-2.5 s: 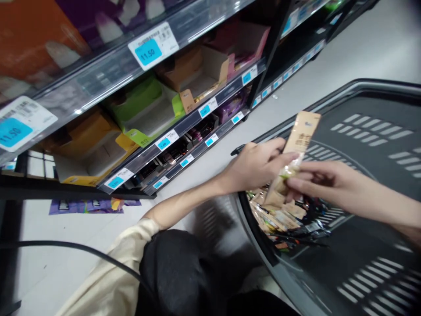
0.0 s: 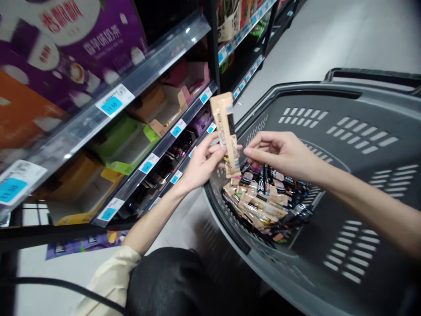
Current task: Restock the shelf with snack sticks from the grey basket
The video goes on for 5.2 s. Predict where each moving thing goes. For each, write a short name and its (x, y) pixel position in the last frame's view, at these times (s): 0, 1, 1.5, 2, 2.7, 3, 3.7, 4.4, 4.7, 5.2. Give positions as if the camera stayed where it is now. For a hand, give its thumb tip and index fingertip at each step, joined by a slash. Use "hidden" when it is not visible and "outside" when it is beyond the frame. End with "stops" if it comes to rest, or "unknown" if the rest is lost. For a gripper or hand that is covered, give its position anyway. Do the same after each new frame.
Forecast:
beige milk tea stick packet: hidden hidden hidden hidden hidden (263, 171) (264, 111) (269, 122) (270, 120) (267, 127)
left hand: (230, 147)/(229, 134) (167, 116)/(167, 118) (176, 120)/(174, 120) (271, 105)/(272, 96) (269, 154)/(279, 148) (263, 140)/(274, 133) (262, 113)/(261, 111) (260, 129)/(260, 118) (261, 132)/(264, 118) (258, 135)/(264, 120)
right hand: (240, 156)/(247, 157) (233, 175)/(239, 181) (235, 176)/(238, 181) (248, 177)/(245, 179) (253, 203)/(249, 199) (262, 156)/(262, 155) (268, 136)/(284, 127) (258, 138)/(280, 131) (262, 136)/(281, 129) (258, 133)/(269, 141)

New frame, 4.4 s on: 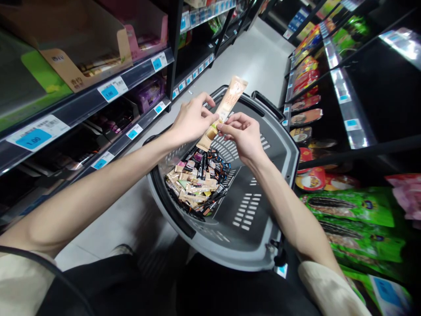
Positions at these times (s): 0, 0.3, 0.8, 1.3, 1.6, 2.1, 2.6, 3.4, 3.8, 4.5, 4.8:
beige milk tea stick packet: (222, 113) (223, 112) (219, 118) (216, 127) (213, 128) (229, 113) (223, 76) hidden hidden hidden hidden
left hand: (213, 118)/(215, 108) (213, 122)/(218, 109) (210, 124)/(217, 112) (210, 124)/(218, 111) (210, 121)/(216, 112) (222, 121)/(222, 118) (208, 91)/(207, 107) (92, 67)/(78, 53) (103, 75)/(95, 68) (207, 144)/(226, 123) (204, 145)/(226, 128)
right hand: (212, 126)/(227, 124) (215, 125)/(228, 123) (212, 122)/(217, 132) (213, 125)/(218, 132) (213, 122)/(216, 131) (219, 118)/(219, 124) unknown

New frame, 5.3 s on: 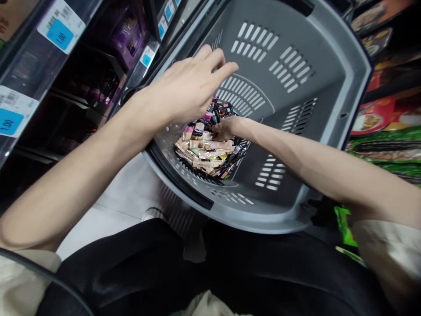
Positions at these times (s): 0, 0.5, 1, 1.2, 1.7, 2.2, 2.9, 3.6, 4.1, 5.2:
black and orange coffee stick packet: hidden hidden hidden (224, 119) (245, 74) (254, 13) (232, 18) (225, 9) (230, 17) outside
left hand: (210, 96)/(241, 78) (211, 97)/(235, 82) (210, 99)/(229, 84) (210, 97)/(228, 84) (221, 76)/(226, 68) (231, 69)/(230, 35) (238, 30)/(214, 59) (231, 36)/(219, 57) (234, 13)/(218, 50) (236, 48)/(229, 43)
right hand: (216, 142)/(214, 133) (224, 129)/(226, 124) (221, 146)/(221, 141) (233, 126)/(228, 124) (255, 79)/(249, 67) outside/(267, 13) (213, 53)/(233, 55) (212, 50)/(226, 39) (213, 61)/(234, 49) (207, 58)/(222, 31)

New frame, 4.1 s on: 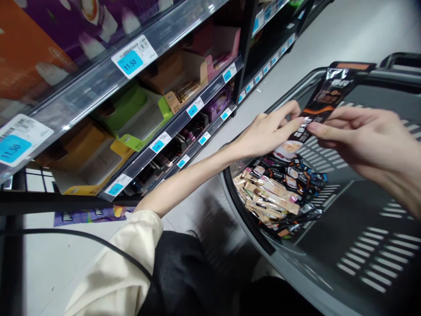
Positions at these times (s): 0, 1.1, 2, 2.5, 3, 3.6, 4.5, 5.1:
black and orange coffee stick packet: (314, 112) (329, 104) (326, 110) (328, 109) (323, 113) (331, 113) (262, 160) (169, 155)
left hand: (319, 112)/(300, 125) (319, 130)/(310, 121) (319, 127)/(316, 99) (286, 107)/(276, 92) (281, 109)/(272, 96) (288, 101)/(277, 97) (207, 159)/(222, 158) (167, 161)/(167, 154)
right hand: (297, 136)/(316, 127) (291, 133)/(305, 116) (310, 123)/(301, 122) (310, 120)/(312, 116) (301, 122)/(301, 122) (316, 115)/(307, 117) unknown

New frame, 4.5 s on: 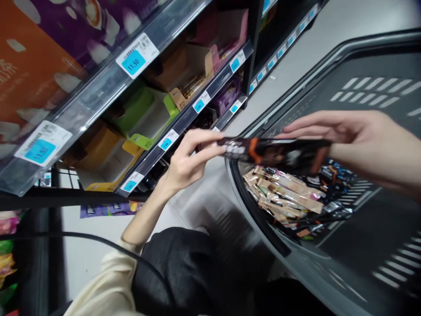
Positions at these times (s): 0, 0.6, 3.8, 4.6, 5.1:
black and orange coffee stick packet: (273, 153) (179, 153) hidden hidden hidden
black and orange coffee stick packet: hidden hidden (361, 138) (393, 71) (391, 77)
left hand: (212, 154)/(228, 152) (176, 159)/(177, 152) (357, 131)/(348, 124) (357, 105)/(379, 100) (358, 97)/(358, 95)

